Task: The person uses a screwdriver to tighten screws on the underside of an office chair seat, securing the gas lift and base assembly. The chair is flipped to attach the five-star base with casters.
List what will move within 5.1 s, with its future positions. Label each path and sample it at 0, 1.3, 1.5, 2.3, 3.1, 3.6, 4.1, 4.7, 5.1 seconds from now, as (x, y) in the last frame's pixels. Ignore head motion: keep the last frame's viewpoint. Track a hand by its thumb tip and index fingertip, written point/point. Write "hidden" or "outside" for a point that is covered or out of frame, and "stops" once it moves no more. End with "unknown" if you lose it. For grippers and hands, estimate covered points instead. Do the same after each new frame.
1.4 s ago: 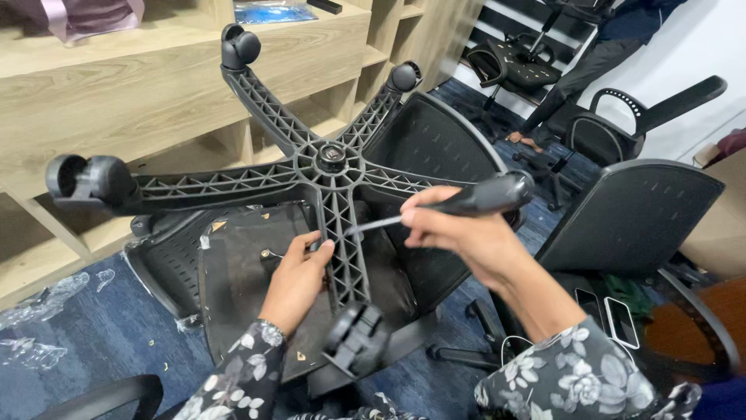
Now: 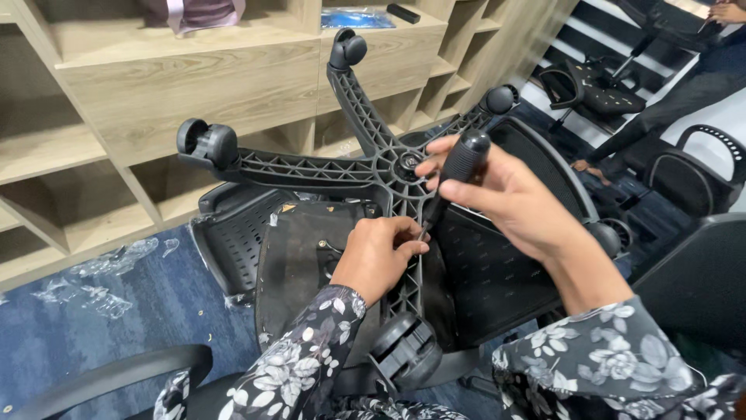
black-handled screwdriver: (450, 184) (458, 189) (460, 192) (445, 191) (449, 185) (458, 191) (457, 187) (467, 190) (483, 185)
left hand: (425, 245)/(419, 234) (428, 252)/(432, 243) (431, 250)/(423, 243) (412, 257)/(420, 241) (415, 261)/(421, 232) (425, 259)/(423, 241) (414, 271)/(423, 227) (437, 265)/(426, 244) (442, 281)/(429, 232)
right hand: (446, 188)/(432, 150) (463, 178)/(471, 134) (450, 185)/(476, 139) (469, 188)/(466, 136) (466, 180)/(450, 137) (447, 182)/(466, 141) (467, 183)/(452, 133) (461, 190)/(478, 132) (473, 183)/(503, 125)

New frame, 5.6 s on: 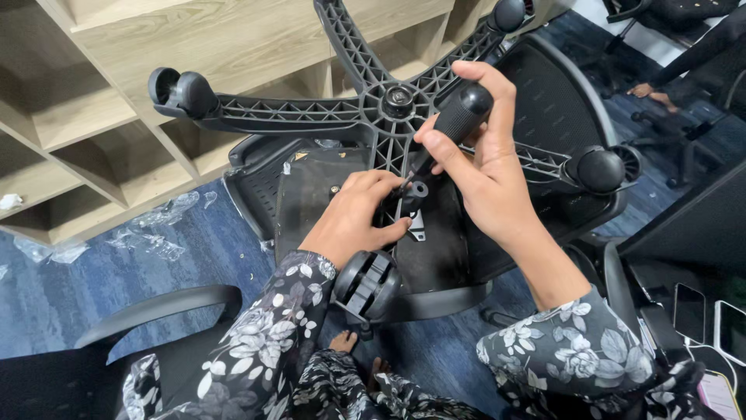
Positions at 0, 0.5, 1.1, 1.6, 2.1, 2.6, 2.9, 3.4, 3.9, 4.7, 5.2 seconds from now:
black-handled screwdriver: (444, 135) (449, 132) (409, 127) (428, 162) (436, 176) (438, 160) (442, 159) (452, 171) (459, 169) (422, 143) (426, 150)
black five-star chair base with casters: (395, 108) (396, 104) (364, 101) (366, 104) (378, 115) (370, 113) stops
left hand: (405, 224)/(404, 183) (403, 223)/(402, 183) (387, 191)/(379, 188) (387, 198)/(394, 200) (398, 206)/(399, 211) (400, 202)/(398, 198) (389, 204)/(409, 183) (389, 204)/(394, 191) (393, 206)/(397, 192) (396, 199)/(408, 196) (395, 206)/(399, 202)
right hand: (431, 138)/(466, 78) (438, 127)/(476, 76) (429, 123)/(445, 74) (414, 140)/(434, 141) (399, 163)/(431, 105) (418, 146)/(452, 106) (422, 146)/(442, 114) (574, 70)/(614, 15) (638, 39)/outside (431, 104)/(428, 70) (407, 122)/(450, 83)

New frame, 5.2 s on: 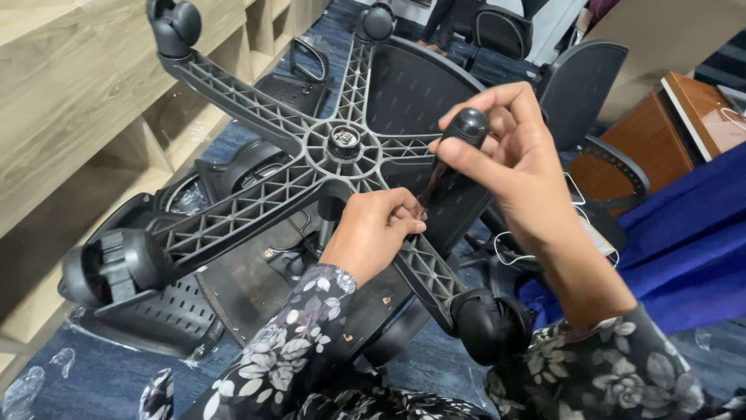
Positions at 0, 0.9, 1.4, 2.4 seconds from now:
left hand: (419, 224)/(417, 219) (430, 225)/(426, 208) (430, 235)/(424, 216) (416, 228)/(429, 223)
right hand: (449, 144)/(466, 94) (450, 140)/(456, 98) (453, 157)/(490, 101) (455, 166)/(455, 100)

